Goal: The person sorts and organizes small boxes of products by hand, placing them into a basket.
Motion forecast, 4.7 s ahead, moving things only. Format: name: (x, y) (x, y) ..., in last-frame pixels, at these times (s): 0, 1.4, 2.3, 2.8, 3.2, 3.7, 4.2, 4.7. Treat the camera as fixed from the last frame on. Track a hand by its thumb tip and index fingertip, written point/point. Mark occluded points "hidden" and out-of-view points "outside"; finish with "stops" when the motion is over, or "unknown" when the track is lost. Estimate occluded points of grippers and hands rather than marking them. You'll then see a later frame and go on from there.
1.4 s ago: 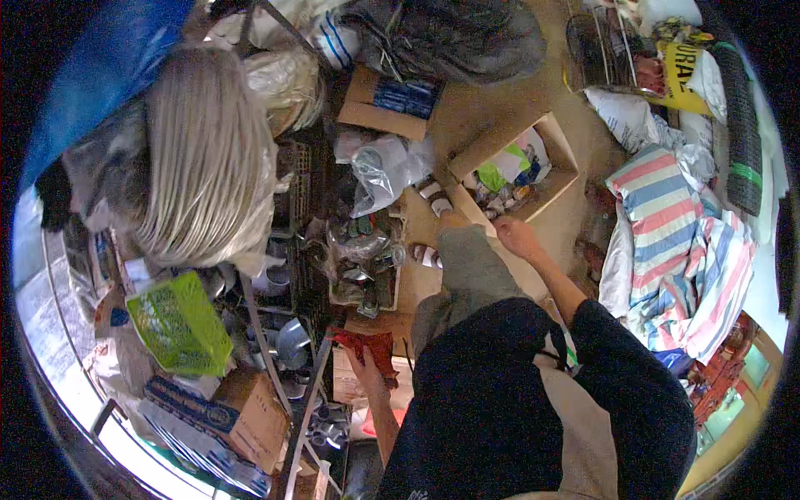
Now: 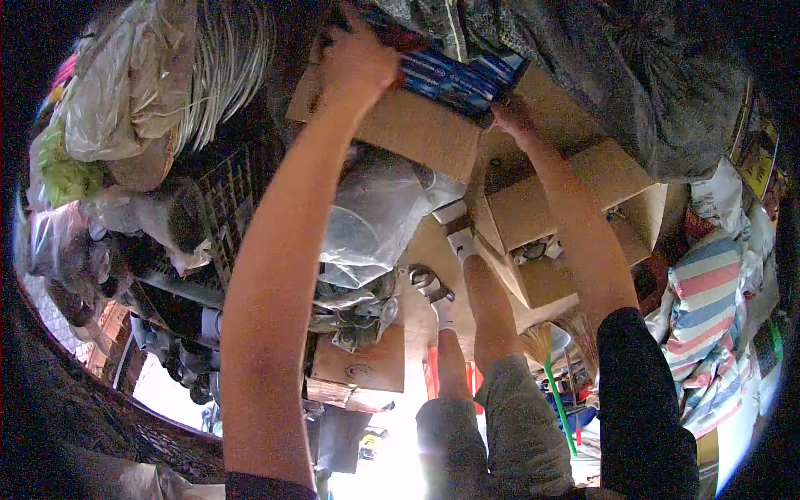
open cardboard carton of blue boxes: (419, 100) (434, 106) (505, 224) (497, 486) outside (464, 474) (382, 434) (358, 422)
rust-red cloth: (395, 47) (357, 60) (396, 172) (422, 496) (473, 491) (489, 479) (402, 440) (370, 432)
left hand: (382, 40)/(353, 23) (361, 32)/(353, 26) (383, 143)/(366, 142) (395, 488)/(382, 480) (458, 492)/(459, 489) (479, 480)/(482, 478) (393, 441)/(395, 438) (359, 432)/(363, 429)
right hand: (490, 98)/(494, 94) (519, 134)/(520, 147) (598, 225)/(600, 219) (640, 394)/(647, 377) outside (441, 459)/(444, 453) (368, 429)/(373, 424) (361, 423)/(363, 416)

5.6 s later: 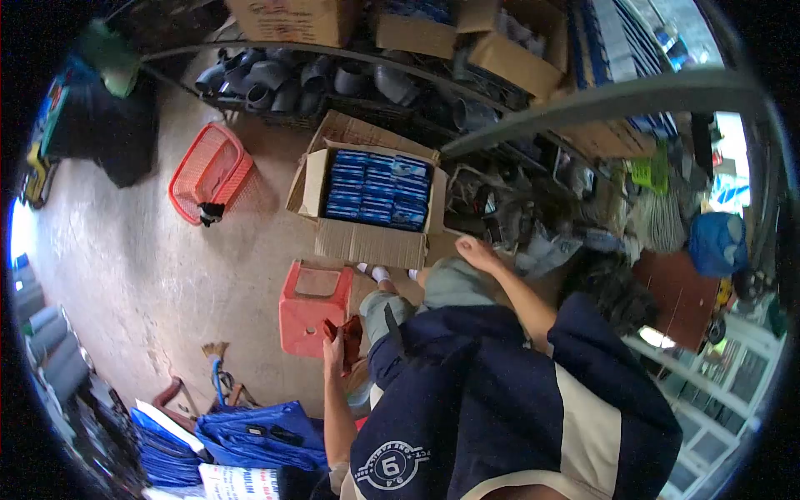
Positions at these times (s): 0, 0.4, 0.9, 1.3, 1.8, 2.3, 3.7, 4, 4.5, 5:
rust-red cloth: (346, 340) (342, 328) (365, 301) (377, 405) (420, 454) hidden (235, 362) (271, 413) (306, 428) (202, 260)
left hand: (339, 328)/(342, 331) (340, 306)/(340, 303) (372, 292)/(366, 279) (419, 391)/(414, 378) (459, 426)/(448, 418) (422, 426)/(415, 423) (293, 366)/(284, 366) (330, 405)/(317, 411) (315, 415)/(303, 415) (185, 247)/(199, 243)
right hand: (457, 246)/(457, 243) (478, 265)/(476, 263) (500, 330)/(499, 327) (575, 356)/(574, 351) (580, 348)/(576, 342) (567, 354)/(563, 348) (477, 361)/(471, 357) (461, 359)/(455, 352) (449, 346)/(453, 349) (307, 229)/(314, 233)

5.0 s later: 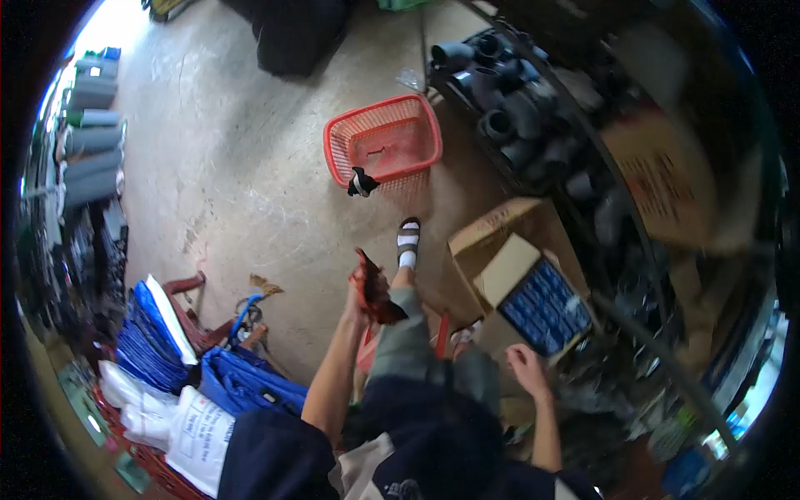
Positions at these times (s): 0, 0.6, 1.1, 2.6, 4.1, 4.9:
rust-red cloth: (376, 291) (374, 298) (380, 301) (384, 302) (442, 363) (456, 335)
small black cloth: (361, 182) (354, 182) (481, 220) (531, 219) hidden hidden
left hand: (361, 260)/(380, 267) (374, 288)/(386, 291) (378, 282)/(386, 290) (379, 287)/(390, 292) (445, 362)/(455, 350) (459, 332)/(459, 326)
right hand: (510, 351)/(508, 352) (351, 187)/(352, 187) (483, 208)/(491, 204) (425, 239)/(425, 230) (456, 361)/(450, 347) (468, 336)/(467, 332)

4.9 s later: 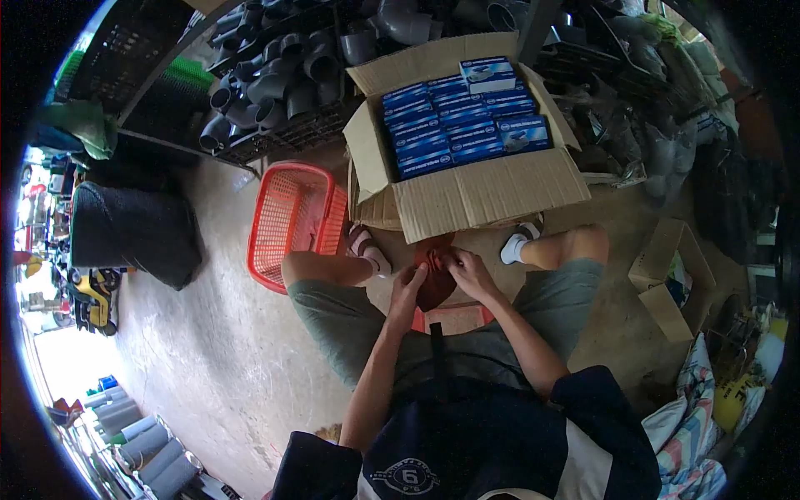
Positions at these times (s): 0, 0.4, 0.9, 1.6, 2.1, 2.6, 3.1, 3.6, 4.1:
rust-red cloth: (434, 274) (437, 269) (434, 267) (412, 267) (419, 273) (381, 270) (393, 257) (415, 268) (415, 275)
left hand: (420, 264)/(425, 262) (406, 270)/(407, 260) (420, 301)/(412, 284) (381, 275)/(388, 271) (393, 270)/(400, 277) (364, 265)/(363, 256) (354, 268)/(364, 261) (376, 286)/(365, 261) (403, 328)/(366, 272)
right hand: (446, 257)/(447, 257) (467, 236)/(460, 238) (458, 258)/(455, 232) (454, 259)/(465, 232) (450, 258)/(441, 252) (451, 267)/(451, 245) (439, 283)/(438, 272) (458, 267)/(453, 252) (437, 305)/(437, 268)

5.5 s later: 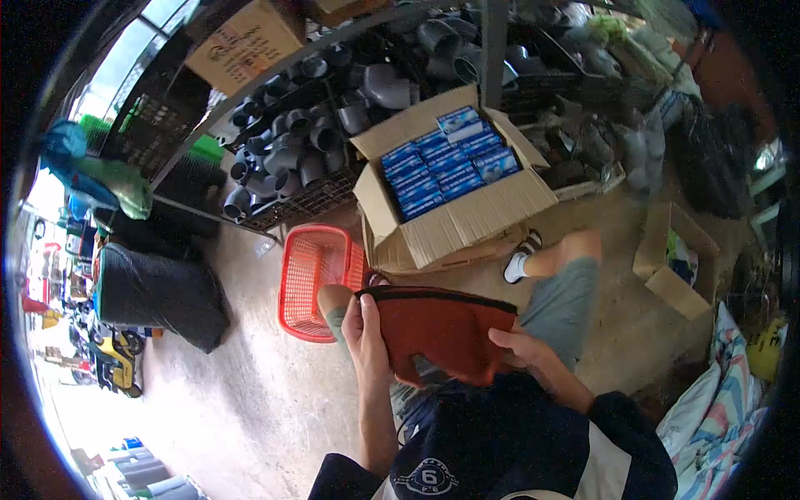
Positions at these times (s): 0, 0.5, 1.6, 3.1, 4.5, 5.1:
rust-red cloth: (440, 330) (436, 331) (466, 275) (462, 290) (541, 278) (542, 276)
small blue and white product box: (460, 124) (460, 124) (460, 124) (460, 124) (460, 124) (451, 170)
left hand: (365, 298)/(379, 290) (384, 335)/(371, 309) (453, 294)/(435, 261) (442, 302)/(430, 287) (475, 140)/(459, 112) (451, 162)/(450, 155)
right hand: (488, 329)/(468, 318) (488, 293)/(472, 295) (496, 233)/(460, 244) (478, 313)/(475, 273) (556, 276)/(543, 265) (554, 272)/(544, 263)

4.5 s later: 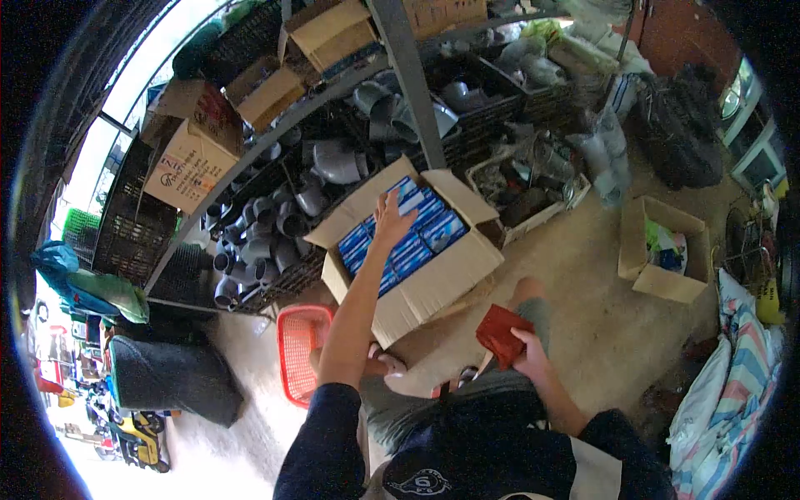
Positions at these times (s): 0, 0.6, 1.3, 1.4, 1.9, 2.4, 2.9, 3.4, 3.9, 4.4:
rust-red cloth: (502, 334) (504, 331) (350, 407) (348, 407) (336, 387) (361, 385) (384, 370) (361, 393) (393, 395) (365, 413)
small blue and white product box: (405, 195) (390, 260) (340, 379) (340, 399) (355, 399) (363, 390) (365, 383) (365, 386) (364, 389) (352, 383)
left hand: (415, 214)/(395, 189) (384, 259)/(387, 245) (318, 392)/(335, 373) (327, 400)/(335, 380) (337, 394)/(340, 373) (338, 391)/(365, 369) (355, 388)/(360, 371) (391, 390)/(363, 372) (386, 401)/(333, 368) (344, 403)/(336, 372)
right hand: (516, 329)/(504, 319) (515, 326)/(505, 317) (365, 437)/(338, 405) (356, 428)/(333, 393) (348, 412)/(323, 374) (369, 403)/(352, 364) (382, 375)/(366, 339) (370, 414)/(341, 377) (379, 384)/(364, 363) (356, 419)/(346, 377)

